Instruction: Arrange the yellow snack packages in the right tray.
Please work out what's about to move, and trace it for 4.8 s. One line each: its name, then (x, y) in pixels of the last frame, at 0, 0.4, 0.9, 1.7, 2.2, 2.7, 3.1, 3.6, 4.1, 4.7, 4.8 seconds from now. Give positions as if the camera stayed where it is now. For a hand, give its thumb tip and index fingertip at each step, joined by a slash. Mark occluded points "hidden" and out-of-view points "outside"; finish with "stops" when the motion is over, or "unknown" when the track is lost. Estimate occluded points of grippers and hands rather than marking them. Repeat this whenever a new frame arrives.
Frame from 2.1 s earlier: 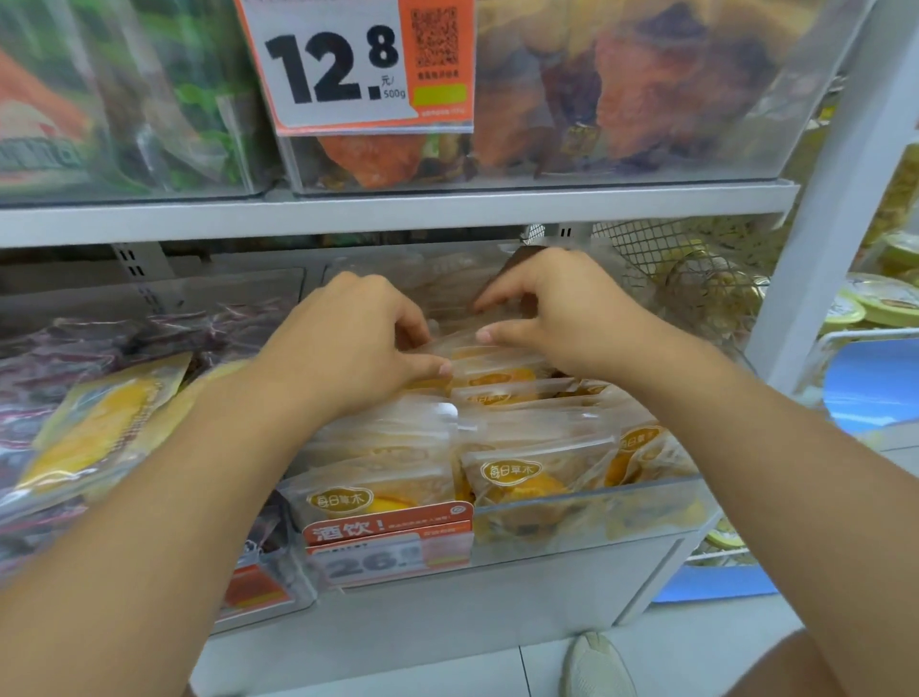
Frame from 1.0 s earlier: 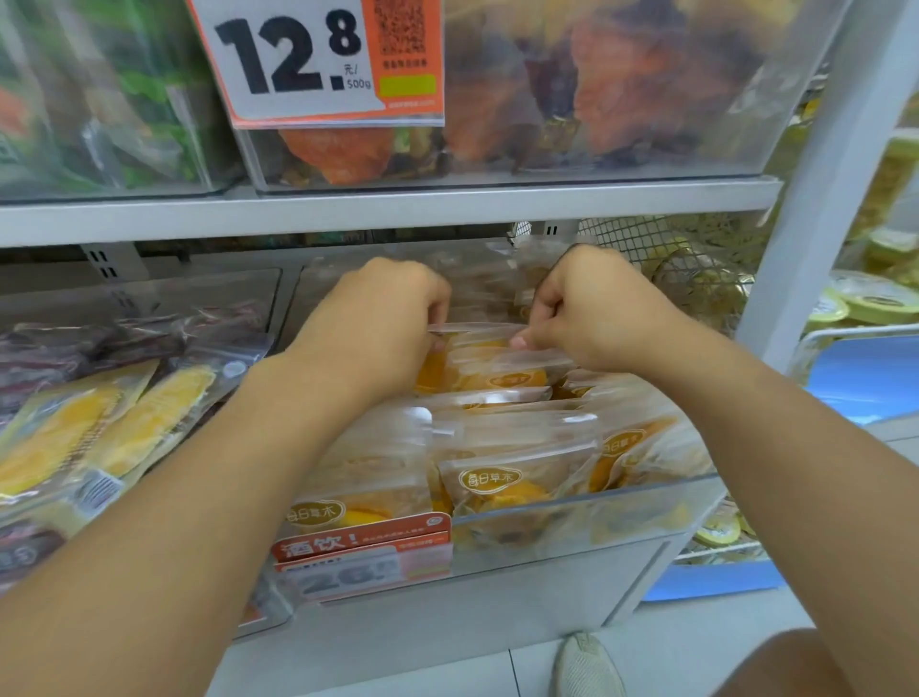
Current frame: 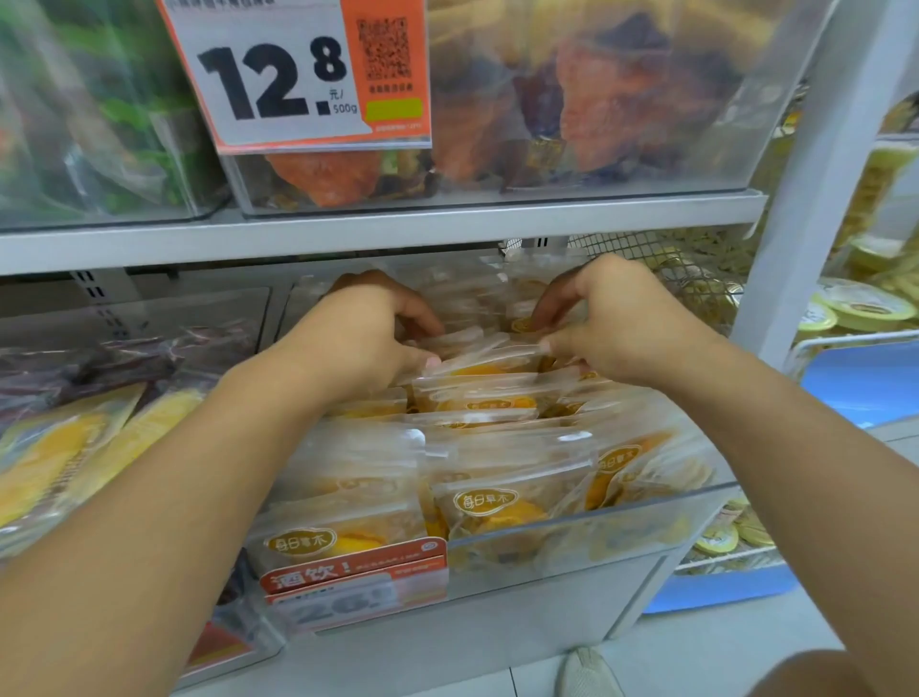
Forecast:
bunch of yellow dried mango packets: (83, 453) (83, 453) (83, 453) (83, 453) (83, 453) (83, 453) (83, 453) outside outside (321, 271) (467, 235)
clear pouch of yellow dried mango: (481, 361) (479, 354) (502, 356) (502, 356) (502, 356) (502, 356) (502, 356) hidden hidden hidden hidden
left hand: (442, 354)/(445, 332) (436, 332)/(450, 334) (491, 317)/(477, 331) (481, 334)/(491, 297) (484, 321)/(497, 283) (483, 325)/(503, 291) (488, 335)/(503, 300) outside/(29, 395) outside/(31, 437) (250, 222)/(293, 268) (518, 296)/(440, 205)
right hand: (530, 342)/(536, 331) (529, 329)/(520, 330) (529, 325)/(505, 321) (511, 294)/(478, 265) (530, 309)/(527, 292) (574, 305)/(570, 305) (580, 345)/(573, 339) outside/(20, 392) (109, 427)/(15, 447) (447, 208)/(439, 263) (561, 171)/(542, 239)

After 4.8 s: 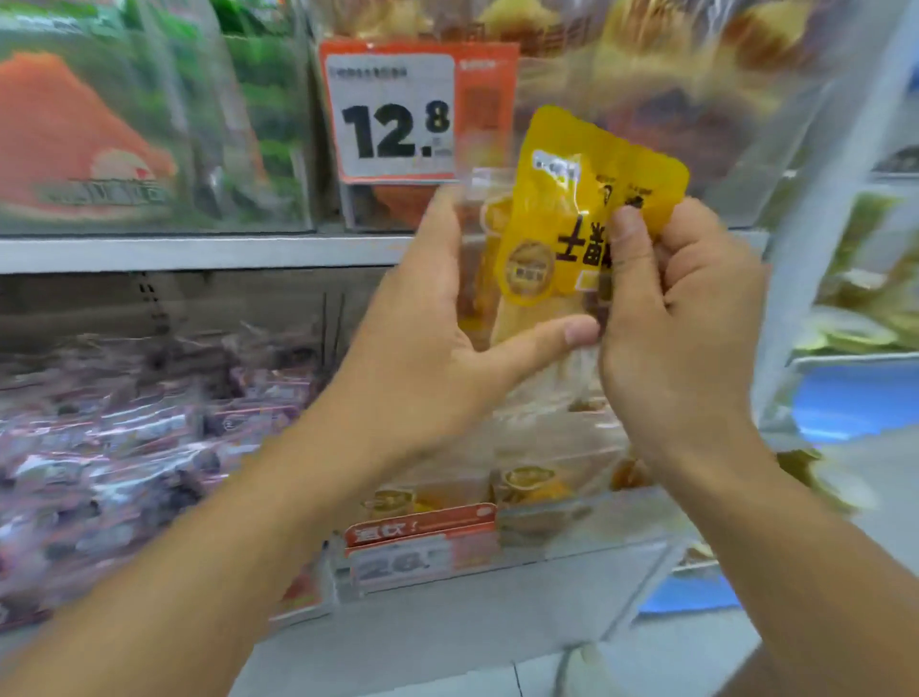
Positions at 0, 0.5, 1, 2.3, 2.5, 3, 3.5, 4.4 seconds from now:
bunch of yellow dried mango packets: (557, 259) (672, 316) (634, 293) (768, 320) (800, 313) (800, 305) (760, 318) (746, 351)
left hand: (597, 306)/(536, 235) (644, 372)/(647, 292) (601, 337)/(591, 330) (670, 383)/(629, 347) (663, 430)/(640, 419) (668, 371)/(629, 418) (631, 394)/(640, 395) (631, 396)/(614, 381)
right hand: (622, 213)/(600, 263) (658, 334)/(677, 308) (699, 280)/(684, 277) (765, 365)/(748, 316) (824, 350)/(803, 321) (805, 340)/(795, 309) (768, 349)/(754, 316) (770, 391)/(743, 356)

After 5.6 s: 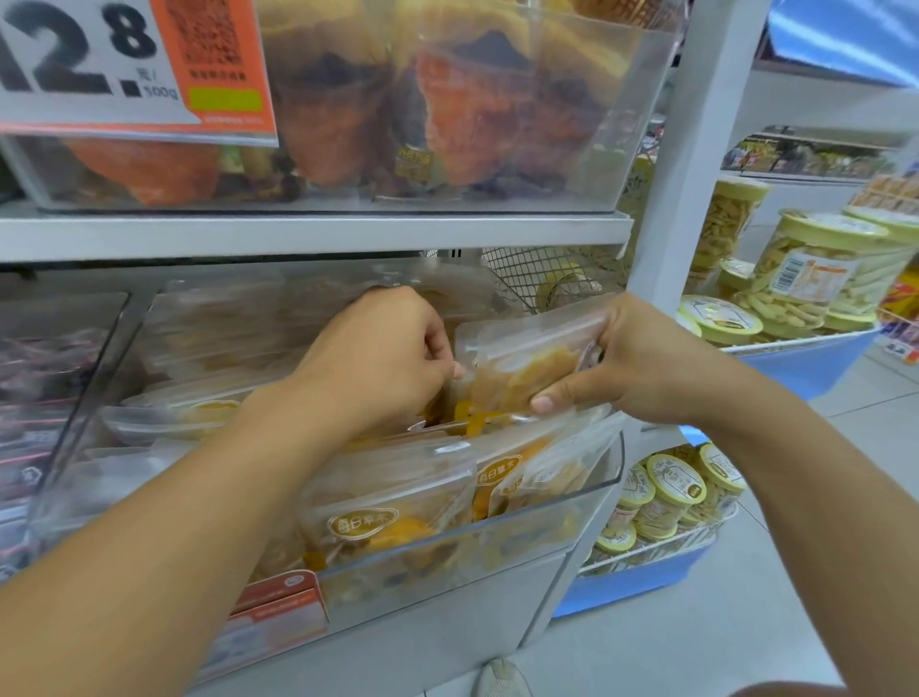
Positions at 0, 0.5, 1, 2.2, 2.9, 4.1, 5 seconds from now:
bunch of yellow dried mango packets: (524, 371) (497, 387) (484, 388) hidden hidden hidden hidden
left hand: (458, 358)/(445, 377) (464, 425)/(440, 408) (422, 442)/(405, 446) (504, 408)/(491, 417) (544, 415)/(531, 425) (378, 346)/(367, 373) (392, 350)/(383, 351)
right hand: (521, 420)/(544, 389) (514, 390)/(520, 370) (522, 415)/(523, 395) (549, 451)/(527, 402) (539, 465)/(556, 441) (453, 297)/(433, 305) (414, 312)/(408, 323)

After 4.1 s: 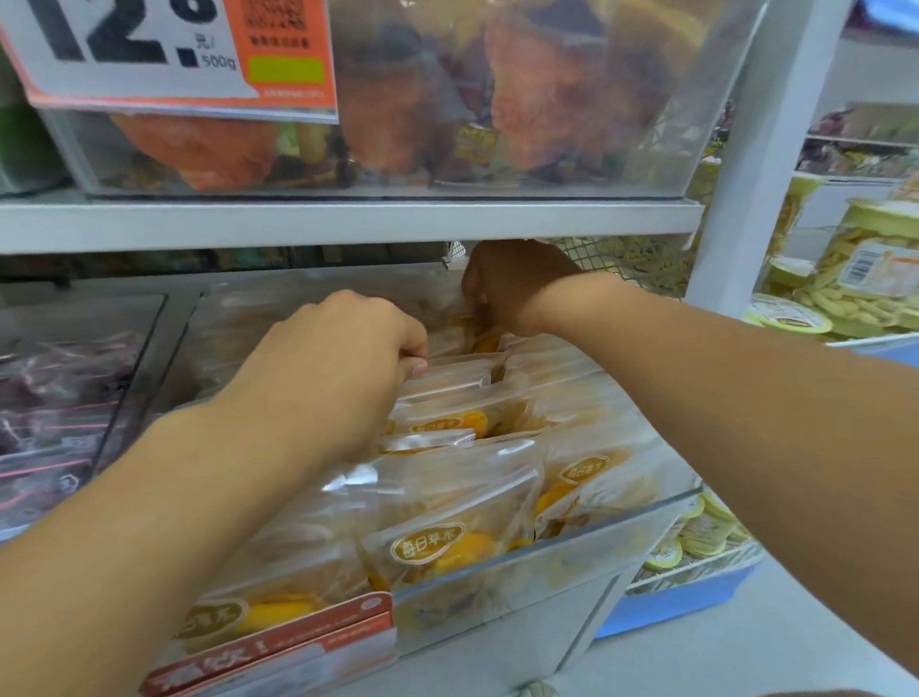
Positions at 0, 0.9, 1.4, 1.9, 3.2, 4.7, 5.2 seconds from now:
clear pouch of yellow dried mango: (452, 345) (453, 341) (392, 361) (397, 370) (381, 399) stops
left hand: (425, 346)/(414, 375) (441, 350)/(432, 351) (338, 343)/(347, 327) (299, 394)/(281, 373) (269, 388)/(265, 391) (291, 352)/(264, 366) (192, 361)/(190, 373)
right hand: (495, 297)/(473, 306) (454, 313)/(448, 325) (385, 309)/(371, 322) (407, 378)/(412, 319) (399, 360)/(356, 361) (354, 350)/(384, 354) (396, 353)/(372, 360)

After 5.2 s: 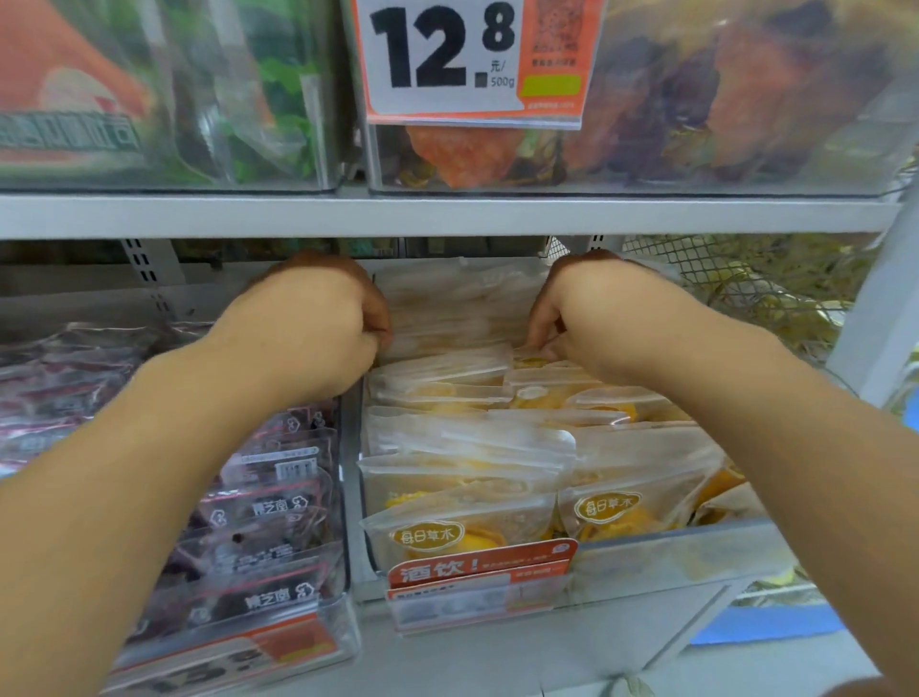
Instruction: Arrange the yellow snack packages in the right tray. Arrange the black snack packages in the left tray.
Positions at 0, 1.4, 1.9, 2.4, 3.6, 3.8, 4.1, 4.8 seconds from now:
left hand: (382, 333)/(378, 344) (501, 330)/(482, 352) (518, 334)/(518, 346) (532, 336)/(524, 350) (371, 368)/(372, 334) (365, 391)/(380, 347) (357, 446)/(376, 328) (183, 428)/(183, 374)
right hand: (549, 338)/(526, 343) (542, 320)/(540, 335) (568, 335)/(562, 327) (595, 332)/(573, 321) (403, 371)/(390, 336) (390, 367)/(411, 371) (360, 479)/(353, 347) (172, 568)/(221, 423)

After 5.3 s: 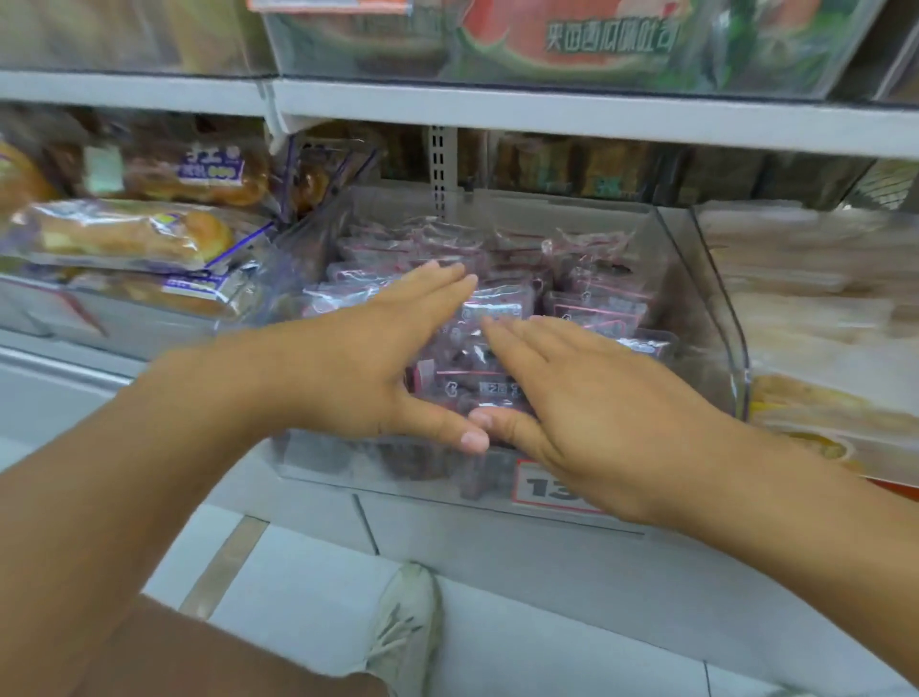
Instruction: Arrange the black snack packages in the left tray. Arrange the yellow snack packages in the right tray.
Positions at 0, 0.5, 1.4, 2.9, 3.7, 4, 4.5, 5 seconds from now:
left hand: (484, 447)/(484, 277) (408, 426)/(376, 367) (393, 327)/(382, 283) (387, 323)/(333, 358) (478, 286)/(450, 240) (470, 287)/(451, 243) (542, 290)/(507, 239) (786, 298)/(770, 245)
right hand: (466, 406)/(477, 317) (442, 425)/(476, 408) (415, 374)/(442, 288) (405, 307)/(460, 350) (476, 256)/(510, 246) (507, 274)/(509, 280) (533, 264)/(550, 235) (712, 332)/(680, 322)

